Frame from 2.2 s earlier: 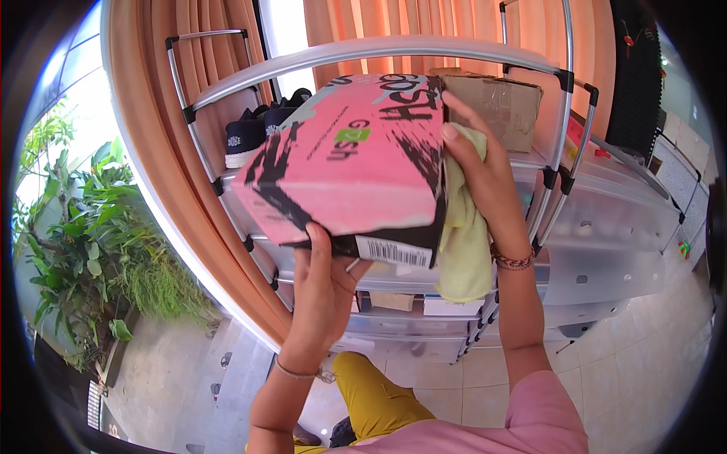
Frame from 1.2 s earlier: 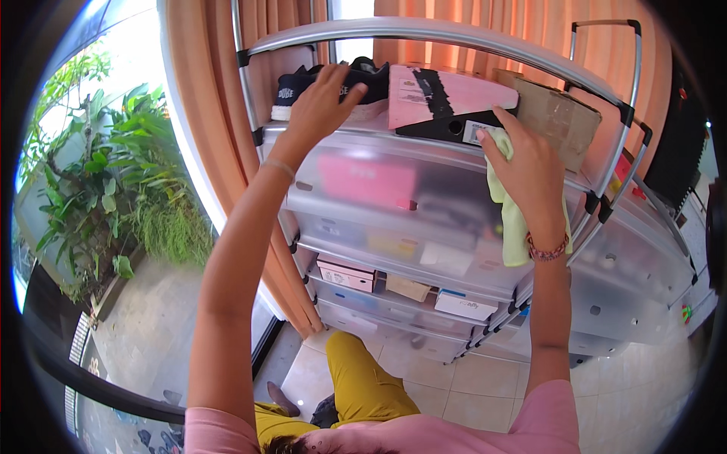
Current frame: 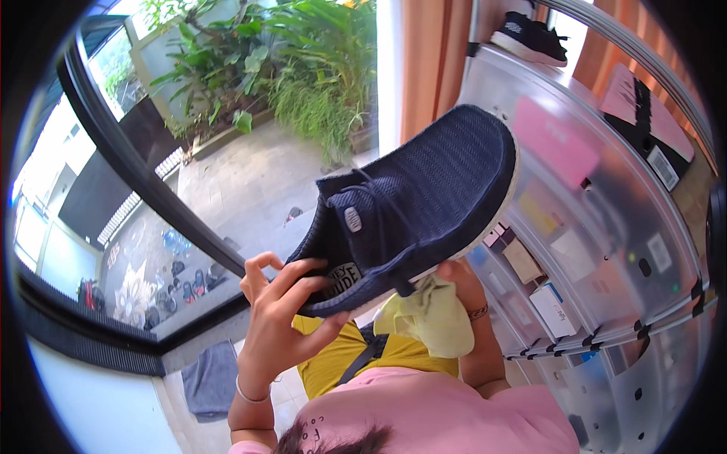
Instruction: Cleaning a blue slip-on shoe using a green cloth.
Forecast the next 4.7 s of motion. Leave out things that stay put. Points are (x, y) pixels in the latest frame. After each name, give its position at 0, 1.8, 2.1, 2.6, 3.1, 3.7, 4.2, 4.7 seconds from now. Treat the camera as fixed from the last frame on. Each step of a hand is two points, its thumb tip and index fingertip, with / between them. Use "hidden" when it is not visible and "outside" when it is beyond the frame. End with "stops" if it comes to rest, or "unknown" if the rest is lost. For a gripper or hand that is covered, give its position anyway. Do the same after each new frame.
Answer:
blue slip-on shoe with white sole: (403, 213) (321, 283) (323, 287) (314, 305) (304, 287) (289, 296) (340, 282) (342, 284)
light green cloth: (427, 318) (328, 295) (333, 310) (348, 337) (343, 319) (329, 322) (380, 271) (379, 281)
left hand: (338, 318)/(323, 291) (327, 322)/(316, 309) (327, 329)/(293, 301) (311, 328)/(275, 297) (277, 317)/(285, 303) (270, 314)/(295, 303) (305, 302)/(320, 298) (321, 299)/(334, 299)
right hand: (440, 263)/(420, 217) (321, 310)/(324, 293) (327, 324)/(326, 295) (338, 340)/(333, 324) (335, 331)/(334, 309) (321, 335)/(323, 310) (369, 285)/(366, 261) (369, 299)/(363, 278)

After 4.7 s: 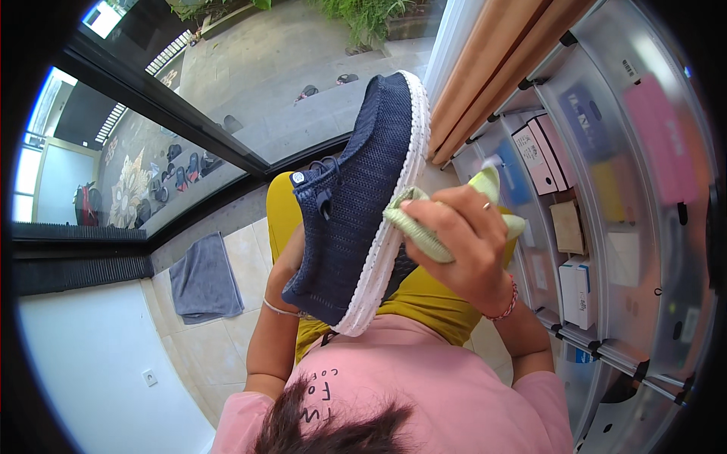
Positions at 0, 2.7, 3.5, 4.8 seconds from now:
blue slip-on shoe with white sole: (361, 202) (349, 190) (347, 195) (367, 179)
light green cloth: (426, 225) (393, 262) (379, 284) (387, 278)
left hand: (330, 215)/(346, 214) (321, 228)/(326, 206) (321, 233)/(329, 212) (342, 189)/(353, 174)
right hand: (403, 243)/(405, 218) (381, 280)/(377, 258) (364, 296)/(360, 287) (376, 293)/(375, 282)

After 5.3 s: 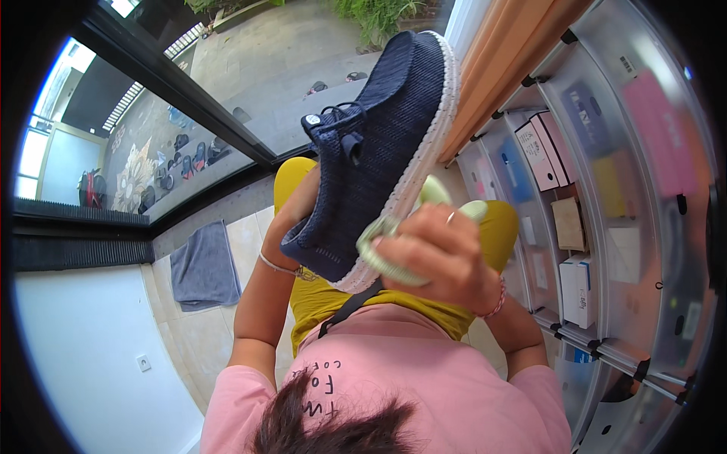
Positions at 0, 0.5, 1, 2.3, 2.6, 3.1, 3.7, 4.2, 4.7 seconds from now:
blue slip-on shoe with white sole: (373, 159) (384, 181) (391, 203) (386, 254) (385, 243) (380, 203) (357, 158) (367, 171) (374, 166)
light green cloth: (395, 245) (494, 170) (545, 151) (434, 215) (482, 212) (517, 184) (396, 227) (420, 190) (428, 188)
left hand: (352, 162)/(360, 151) (355, 182)/(359, 161) (329, 215)/(339, 170) (330, 250)/(388, 221) (317, 240)/(358, 207) (326, 217)/(331, 180) (320, 196)/(326, 176) (332, 171)/(348, 166) (348, 169)/(347, 160)
right hand: (386, 261)/(387, 242) (475, 162)/(490, 145) (535, 115)/(532, 108) (409, 226)/(410, 203) (466, 231)/(461, 206) (480, 175)/(506, 160) (370, 227)/(386, 212) (403, 192)/(417, 176) (411, 183)/(425, 167)

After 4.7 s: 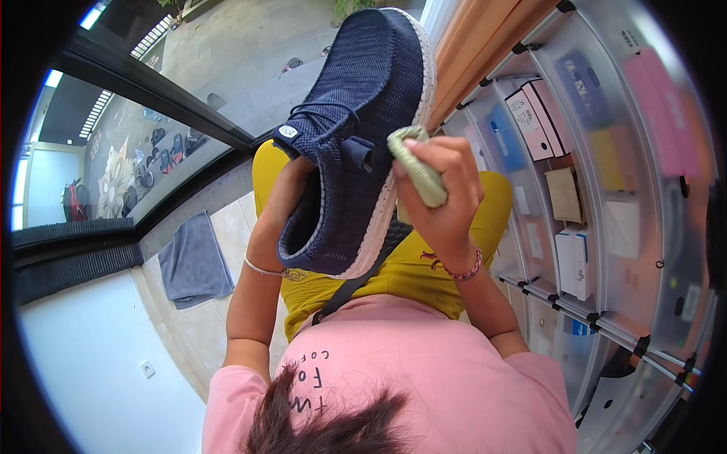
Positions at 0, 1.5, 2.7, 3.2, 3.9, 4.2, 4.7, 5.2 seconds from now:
blue slip-on shoe with white sole: (354, 145) (375, 130) (367, 164) (381, 158) (365, 152) (362, 157) (361, 155) (355, 158)
light green cloth: (416, 168) (452, 153) (529, 137) (520, 153) (509, 154) (438, 146) (406, 173) (391, 183)
left hand: (326, 151)/(324, 141) (331, 161)/(345, 139) (324, 203)/(322, 147) (330, 199)/(337, 140) (308, 183)/(326, 143) (318, 176)/(333, 141) (323, 175)/(330, 139) (331, 177)/(333, 143)
right hand: (396, 163)/(412, 145) (428, 161)/(449, 130) (499, 115)/(510, 102) (513, 103)/(515, 96) (452, 141)/(467, 116) (414, 159)/(426, 128) (395, 190)/(396, 165) (375, 203)/(374, 183)

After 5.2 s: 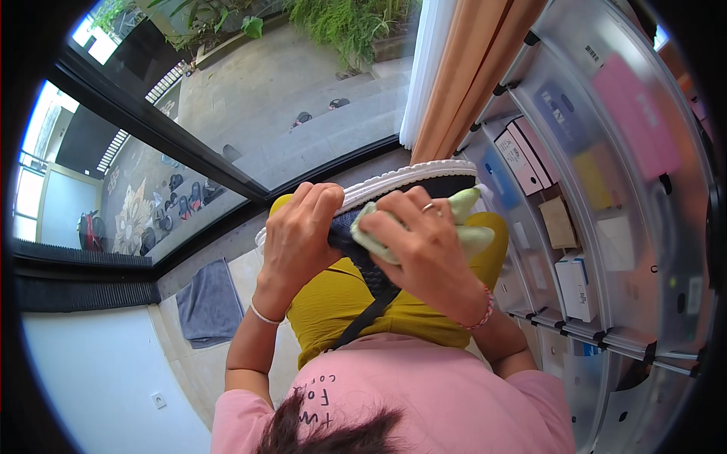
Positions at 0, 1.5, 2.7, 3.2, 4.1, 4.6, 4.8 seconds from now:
blue slip-on shoe with white sole: (357, 211) (361, 214) (341, 177) (345, 174) (300, 130) (294, 157) (317, 162)
light green cloth: (386, 232) (424, 204) (454, 146) (457, 154) (340, 208) (340, 262) (351, 216)
left hand: (338, 228)/(338, 200) (328, 234)/(327, 214) (290, 207)/(279, 195) (292, 205)/(274, 195) (268, 159)/(287, 141) (273, 185)/(295, 172) (292, 199)/(297, 179)
right hand: (374, 249)/(371, 232) (408, 207)/(409, 184) (433, 139)/(439, 120) (434, 142)/(449, 125) (325, 213)/(326, 193) (327, 273)/(321, 257) (329, 232)/(327, 209)

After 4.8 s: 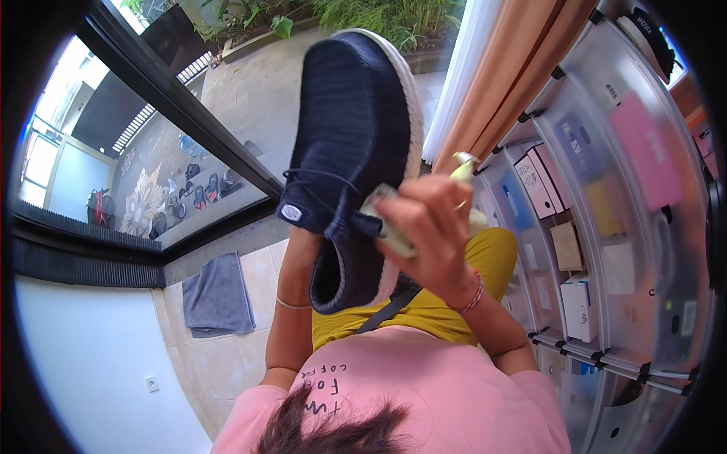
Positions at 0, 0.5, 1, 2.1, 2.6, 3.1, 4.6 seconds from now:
blue slip-on shoe with white sole: (352, 168) (331, 190) (355, 190) (300, 193) (302, 198) (302, 192) (303, 209)
light green cloth: (395, 220) (381, 275) (393, 227) (392, 263) (391, 268) (411, 260) (390, 272)
left hand: (326, 200)/(331, 181) (322, 203)/(339, 190) (337, 209)/(341, 193) (262, 221)/(312, 170) (275, 219)/(321, 178) (267, 232)/(316, 167) (287, 213)/(310, 186)
right hand: (370, 233)/(376, 212) (361, 294)/(357, 281) (376, 227)/(382, 208) (375, 272)/(383, 253) (378, 270)/(385, 254) (390, 268)/(404, 245) (378, 278)/(381, 261)

